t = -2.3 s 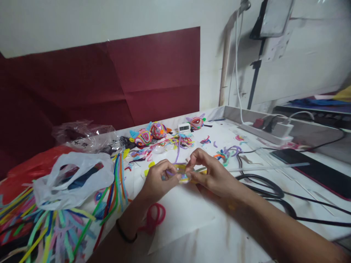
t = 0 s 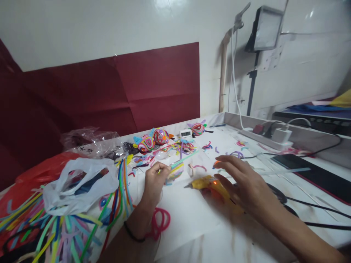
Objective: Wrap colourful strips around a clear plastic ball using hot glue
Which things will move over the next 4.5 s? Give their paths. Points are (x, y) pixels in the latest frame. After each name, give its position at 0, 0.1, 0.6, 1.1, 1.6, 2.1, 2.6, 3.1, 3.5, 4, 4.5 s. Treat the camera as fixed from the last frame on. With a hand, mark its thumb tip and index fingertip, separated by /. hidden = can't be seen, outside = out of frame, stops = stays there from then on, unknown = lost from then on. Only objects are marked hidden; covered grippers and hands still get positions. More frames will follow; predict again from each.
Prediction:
yellow hot glue gun: (213, 186) (213, 186) (215, 185) (214, 185) (214, 167) (222, 163) (218, 169) (212, 171) (207, 173) (204, 179) (204, 180)
mint green pipe cleaner strip: (184, 159) (185, 160) (180, 158) (178, 158) (179, 154) (176, 160) (177, 161) (181, 160) stops
left hand: (170, 168)/(167, 174) (170, 168)/(167, 174) (169, 166)/(167, 172) (169, 165)/(166, 173) (167, 165)/(165, 173) (170, 164)/(169, 171) (173, 164)/(174, 171) (174, 165)/(177, 170) stops
right hand: (220, 174)/(213, 170) (221, 181)/(218, 180) (227, 194)/(223, 189) (223, 194)/(227, 194) (221, 185)/(221, 186) (218, 177)/(222, 177) (212, 181)/(213, 174) (211, 183)/(210, 187) (212, 185)/(206, 182) (210, 185)/(204, 179) (210, 186)/(204, 177)

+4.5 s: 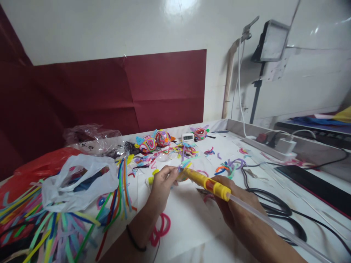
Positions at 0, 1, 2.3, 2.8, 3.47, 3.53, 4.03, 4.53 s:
yellow hot glue gun: (209, 185) (210, 186) (207, 188) (209, 188) (210, 189) (210, 189) (215, 191) (220, 189)
right hand: (215, 192)/(208, 182) (216, 192)/(209, 185) (218, 194)/(209, 189) (217, 193)/(209, 188) (215, 194)/(209, 188) (215, 194)/(209, 188) (217, 195)/(212, 190) unknown

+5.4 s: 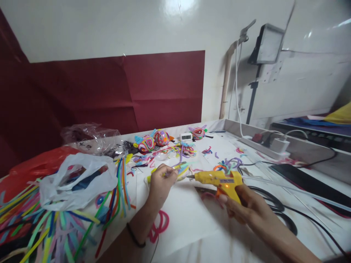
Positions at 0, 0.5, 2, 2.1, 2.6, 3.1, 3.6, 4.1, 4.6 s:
yellow hot glue gun: (224, 183) (221, 183) (215, 189) stops
mint green pipe cleaner strip: (184, 169) (185, 169) (184, 172) (184, 172) (186, 170) (188, 171) (190, 184) stops
right hand: (218, 193)/(226, 200) (220, 197)/(217, 198) (219, 200)/(214, 191) (220, 200)/(215, 192) (220, 201)/(215, 191) (221, 201)/(216, 192) (220, 204)/(214, 191) (221, 204)/(215, 192) (222, 200)/(217, 193)

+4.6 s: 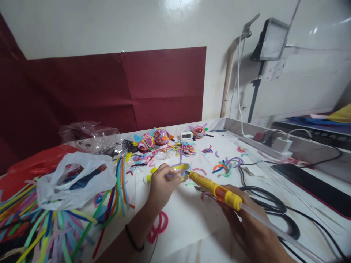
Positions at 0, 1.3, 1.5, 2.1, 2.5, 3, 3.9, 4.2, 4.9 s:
yellow hot glue gun: (218, 192) (220, 193) (223, 190) (226, 192) (211, 202) (210, 205) stops
mint green pipe cleaner strip: (190, 184) (190, 184) (190, 184) (190, 184) (190, 184) (196, 181) (195, 169) (188, 170) (187, 174)
left hand: (178, 174)/(176, 180) (178, 174)/(177, 180) (178, 175)/(177, 180) (172, 168)/(171, 175) (172, 168)/(171, 175) (175, 169)/(173, 177) (176, 171)/(175, 178) (177, 172)/(176, 178) (179, 173)/(178, 179)
right hand: (222, 201)/(217, 193) (225, 204)/(219, 193) (227, 202)/(222, 191) (226, 200)/(224, 198) (218, 210)/(217, 201) (206, 182)/(203, 188) (205, 171)/(199, 173) (195, 170)/(193, 174) (194, 170)/(194, 174)

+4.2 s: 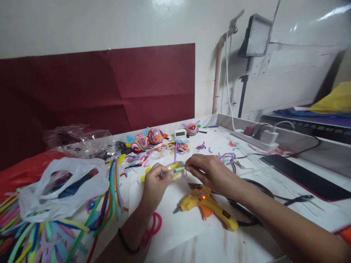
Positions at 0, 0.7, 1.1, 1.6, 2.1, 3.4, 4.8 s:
clear plastic ball wrapped with coloured strips: (177, 171) (177, 171) (177, 172) (177, 171) (176, 173) (180, 174) (182, 177)
mint green pipe cleaner strip: (179, 169) (179, 173) (180, 174) (180, 174) (179, 175) (184, 176) (187, 181)
left hand: (171, 172)/(169, 178) (172, 172)/(171, 179) (173, 173)/(172, 179) (175, 174)/(173, 180) (173, 175)/(170, 181) (174, 177)/(171, 182) (176, 182)/(172, 185)
right hand: (188, 168)/(185, 172) (186, 168)/(187, 172) (188, 169)/(188, 172) (188, 169)/(189, 172) (186, 171)/(186, 174) (190, 173)/(193, 173) (193, 177)/(186, 175)

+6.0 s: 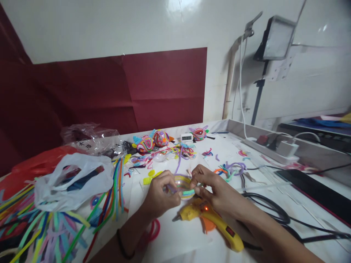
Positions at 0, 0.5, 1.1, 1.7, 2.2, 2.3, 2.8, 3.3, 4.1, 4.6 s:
mint green pipe cleaner strip: (188, 193) (188, 192) (188, 193) (188, 193) (188, 193) (188, 193) (188, 193) (188, 193) (187, 187) (189, 183)
right hand: (196, 189)/(193, 192) (197, 190)/(192, 193) (197, 191)/(192, 193) (195, 189)/(192, 193) (195, 189)/(192, 194) (195, 189)/(192, 194) (196, 190)/(194, 195) (195, 190)/(193, 194) (193, 186)/(187, 187) (193, 187)/(189, 181)

